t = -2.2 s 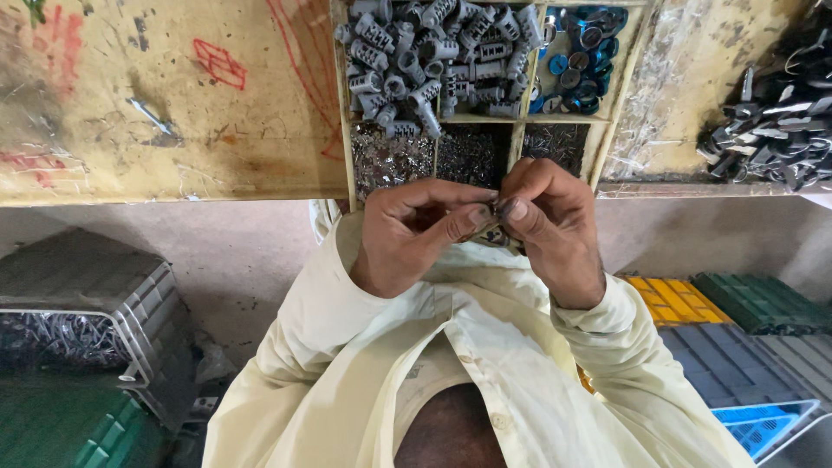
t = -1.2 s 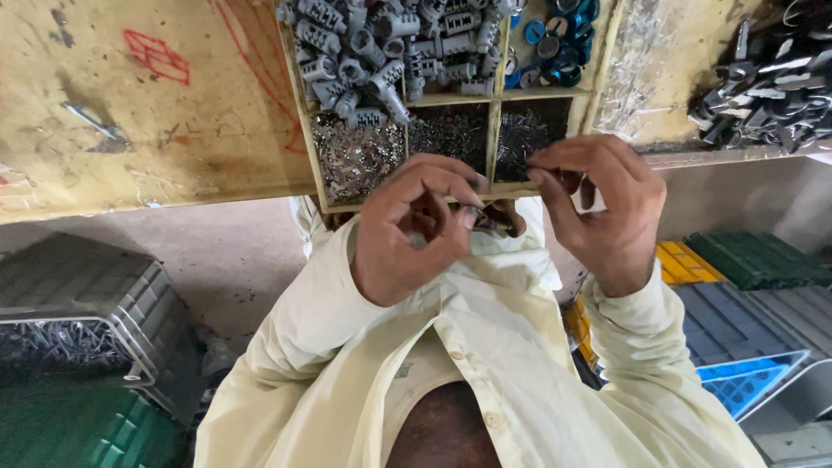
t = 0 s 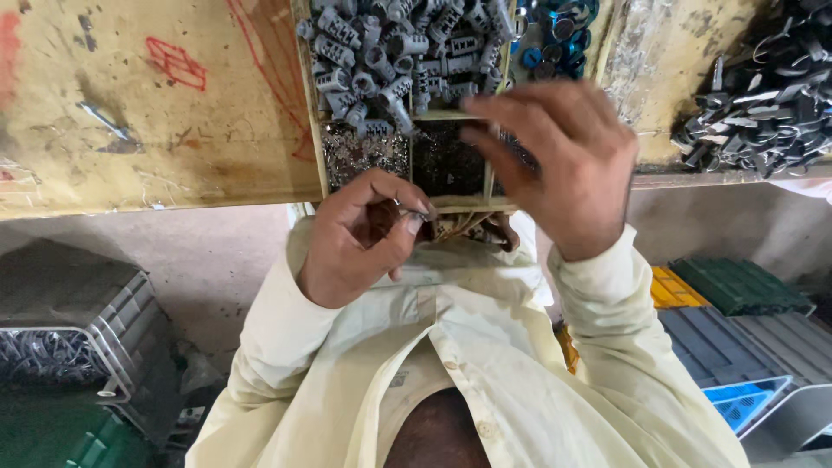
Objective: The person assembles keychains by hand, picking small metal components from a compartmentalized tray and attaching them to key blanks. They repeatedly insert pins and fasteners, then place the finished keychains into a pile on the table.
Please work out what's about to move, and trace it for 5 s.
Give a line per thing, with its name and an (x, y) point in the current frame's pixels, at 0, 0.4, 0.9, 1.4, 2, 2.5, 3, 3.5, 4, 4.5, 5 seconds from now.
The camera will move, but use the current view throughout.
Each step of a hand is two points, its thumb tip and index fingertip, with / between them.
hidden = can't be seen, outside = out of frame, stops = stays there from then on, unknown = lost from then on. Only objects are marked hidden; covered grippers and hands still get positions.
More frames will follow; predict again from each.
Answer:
gray lock cylinder: hidden (474, 231) (469, 228) (445, 215) (437, 209) (464, 212) (470, 209) (490, 239) (484, 238) stops
blue metal cap: hidden hidden hidden hidden hidden (514, 188) (488, 216) (501, 228) (481, 268) (491, 241) (496, 240)
left hand: (409, 228)/(414, 210) (436, 239)/(436, 216) (452, 240)/(440, 224) (441, 225)/(421, 213) (429, 233)/(435, 204) (456, 245)/(469, 183) (456, 232)/(463, 187) (469, 257)/(474, 224) (466, 280)/(475, 267) (475, 258)/(486, 226) (476, 254)/(495, 226)
right hand: (468, 131)/(477, 104) (498, 234)/(505, 203) (478, 225)/(482, 205) (466, 214)/(457, 197) (539, 89)/(550, 79) (521, 184)/(530, 166) (499, 220)/(496, 200) (504, 230)/(505, 210) (489, 267)/(497, 254) (679, 138)/(722, 136) (569, 233)/(571, 217)

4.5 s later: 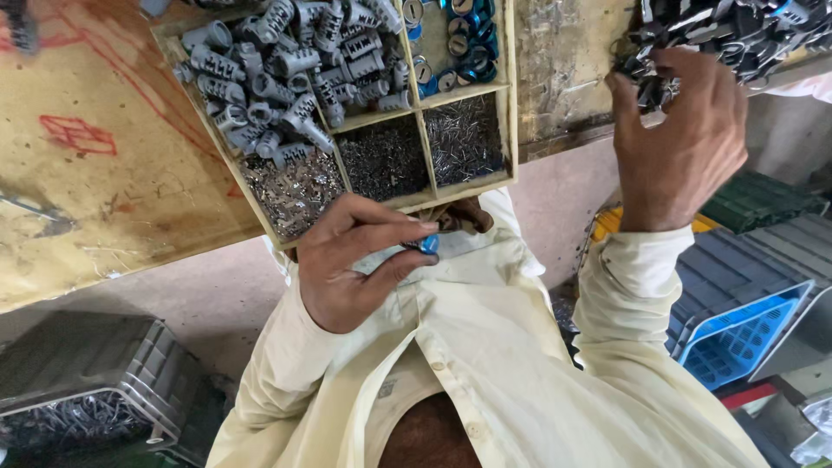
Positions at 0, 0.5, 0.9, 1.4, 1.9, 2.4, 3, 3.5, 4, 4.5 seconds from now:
gray lock cylinder: (413, 243) (415, 244) (393, 241) (564, 65) (522, 44) stops
blue metal cap: (429, 243) (433, 242) (411, 236) (579, 75) (522, 61) stops
pair of black-headed keys on ring: hidden (481, 230) (439, 224) (602, 89) (528, 78) stops
left hand: (426, 260)/(424, 227) (424, 256)/(435, 223) (400, 254)/(407, 229) (338, 227)/(317, 203) (316, 207)/(307, 199) (322, 224)/(299, 210) (383, 236)/(387, 213) (384, 247)/(379, 223) (389, 242)/(386, 224) (410, 239)/(408, 222)
right hand: (618, 79)/(660, 68) (509, 215)/(509, 198) (437, 227)/(446, 211) (582, 98)/(605, 84) (369, 188)/(363, 172) (393, 186)/(400, 177) (427, 227)/(423, 214) (413, 206)/(421, 184) (469, 154)/(468, 149) (451, 157)/(449, 149)

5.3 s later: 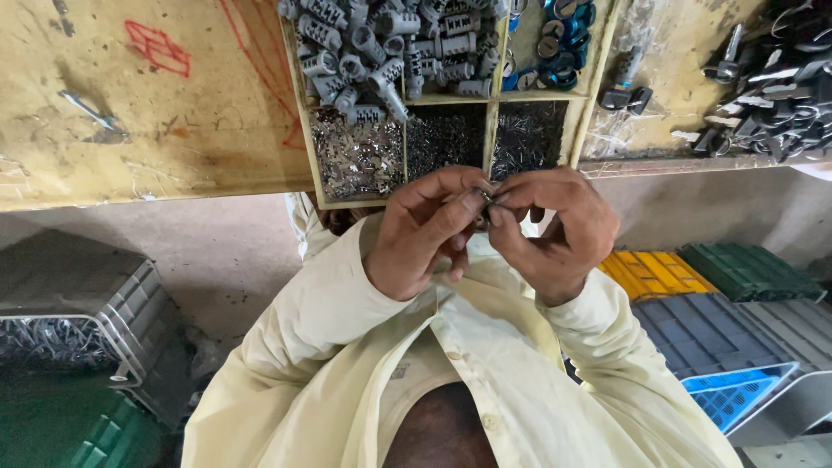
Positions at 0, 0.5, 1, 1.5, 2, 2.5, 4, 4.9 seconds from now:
gray lock cylinder: (629, 65) (629, 65) (629, 65) (629, 65) (629, 65) (629, 65) (629, 65) (621, 152)
blue metal cap: (623, 82) (623, 82) (623, 82) (623, 82) (623, 82) (623, 82) (623, 82) (625, 157)
pair of black-headed keys on ring: (625, 100) (625, 100) (625, 100) (625, 100) (625, 100) (625, 100) (625, 100) (640, 182)
gray lock cylinder: hidden hidden hidden (474, 200) (452, 215) (470, 181) (468, 206) (482, 224)
blue metal cap: hidden hidden hidden hidden hidden hidden (474, 209) (499, 228)
left hand: (466, 201)/(482, 192) (460, 221)/(466, 214) (395, 214)/(391, 197) (435, 221)/(432, 205) (433, 231)/(418, 214) (448, 221)/(445, 183) (455, 224)/(464, 189) (481, 243)/(500, 214)
right hand: (500, 200)/(521, 195) (468, 221)/(507, 197) (419, 87)/(436, 53) (489, 210)/(505, 184) (467, 208)/(467, 193) (467, 191)/(478, 162) (489, 216)/(496, 200) (625, 206)/(675, 171)

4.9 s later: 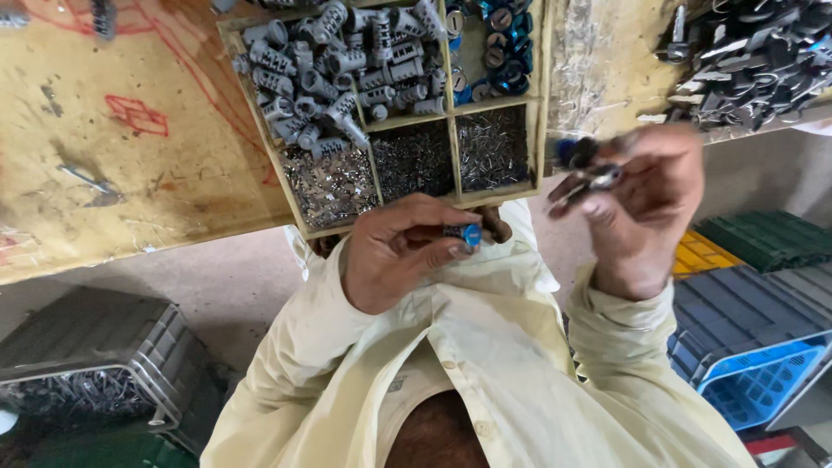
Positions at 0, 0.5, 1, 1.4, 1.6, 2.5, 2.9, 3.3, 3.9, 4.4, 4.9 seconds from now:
gray lock cylinder: (562, 148) (518, 200) (470, 256) (429, 304) hidden hidden hidden hidden hidden hidden hidden
blue metal cap: (567, 152) (524, 196) (477, 244) (437, 285) hidden hidden hidden hidden hidden hidden hidden
pair of black-headed keys on ring: (588, 173) (433, 267) (428, 283) (434, 281) hidden hidden hidden hidden hidden hidden hidden
gray lock cylinder: (454, 233) (386, 238) (388, 253) (389, 300) hidden hidden hidden hidden hidden hidden hidden
blue metal cap: (471, 234) (400, 244) (403, 259) (417, 292) hidden hidden hidden hidden hidden hidden hidden
left hand: (456, 252)/(469, 221) (419, 281)/(435, 263) (428, 288)/(440, 274) (370, 301)/(373, 265) (337, 220)/(322, 204) (338, 225)/(321, 215) (343, 214)/(325, 198) (324, 222)/(321, 202) (358, 234)/(359, 215) (390, 234)/(400, 216) (391, 243)/(391, 225)
right hand: (582, 197)/(625, 156) (455, 287)/(466, 264) (438, 305)/(448, 275) (459, 272)/(453, 252) (411, 182)/(408, 160) (416, 204)/(399, 187) (410, 207)/(409, 196) (409, 213)/(414, 198) (421, 224)/(427, 209) (430, 220)/(428, 218) (420, 217)/(435, 198)

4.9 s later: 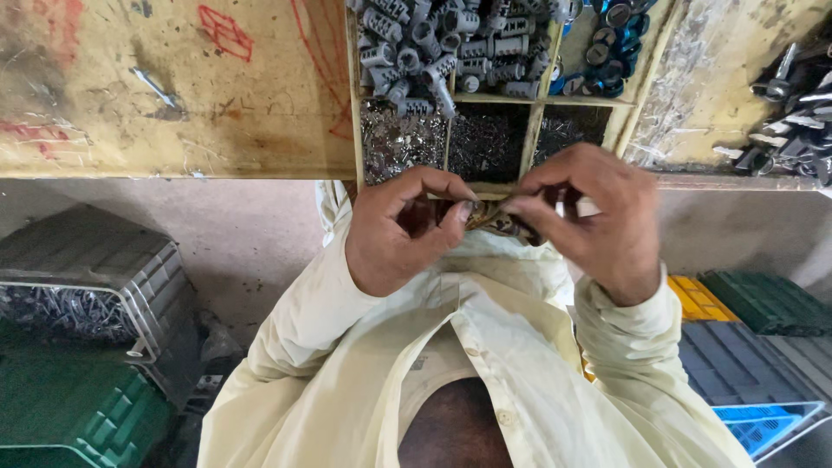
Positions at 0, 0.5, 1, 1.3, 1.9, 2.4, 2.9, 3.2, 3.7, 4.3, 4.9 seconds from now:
gray lock cylinder: hidden hidden hidden hidden hidden (518, 199) (494, 212) (473, 201) (498, 222) (524, 198) (520, 230)
blue metal cap: hidden hidden hidden hidden hidden hidden hidden hidden hidden (547, 182) (519, 239)
left hand: (461, 218)/(463, 202) (481, 224)/(484, 202) (498, 211)/(509, 198) (496, 205)/(514, 198) (439, 217)/(445, 205) (469, 217)/(469, 202) (471, 230)/(459, 208) (468, 220)/(447, 199) (481, 237)/(497, 203) (500, 226)/(518, 178) (507, 262)/(521, 223)
right hand: (500, 199)/(520, 183) (559, 184)/(575, 176) (527, 220)/(542, 208) (514, 212)/(540, 212) (488, 133)/(487, 114) (533, 199)/(549, 170) (503, 214)/(511, 198) (501, 200)/(494, 193) (481, 235)/(503, 227) (552, 182)/(571, 159) (519, 249)/(526, 237)

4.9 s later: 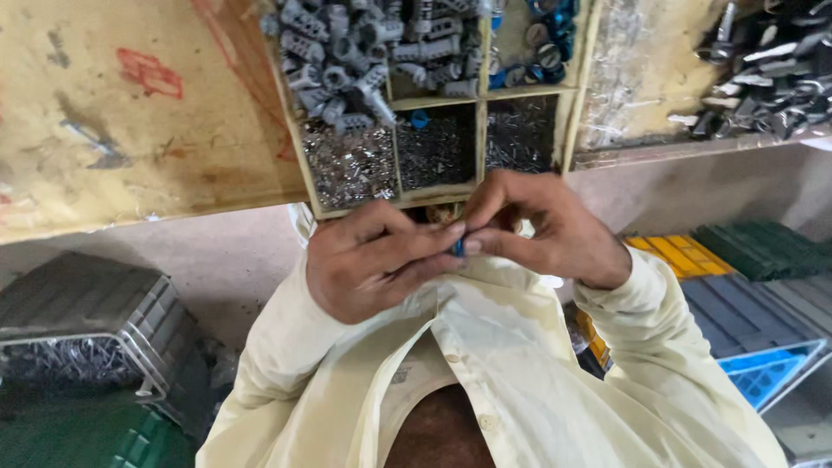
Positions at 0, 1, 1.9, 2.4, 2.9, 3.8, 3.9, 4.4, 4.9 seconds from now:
gray lock cylinder: (446, 243) (458, 228) (605, 113) (635, 41) stops
blue metal cap: (458, 246) (474, 230) (609, 116) (621, 57) stops
pair of black-headed keys on ring: hidden (613, 154) (614, 130) (613, 74) stops
left hand: (460, 264)/(461, 226) (453, 245)/(466, 216) (382, 213)/(356, 192) (354, 203)/(349, 189) (328, 209)/(330, 197) (342, 208)/(338, 195) (343, 197)/(341, 175) (336, 200)/(325, 186) (329, 206)/(338, 177)
right hand: (476, 245)/(481, 232) (605, 165)/(641, 149) (625, 119)/(640, 104) (409, 169)/(410, 153) (421, 179)/(420, 162) (410, 201)/(411, 183) (412, 200)/(412, 182) (412, 202)/(412, 182) (423, 203)/(426, 179)

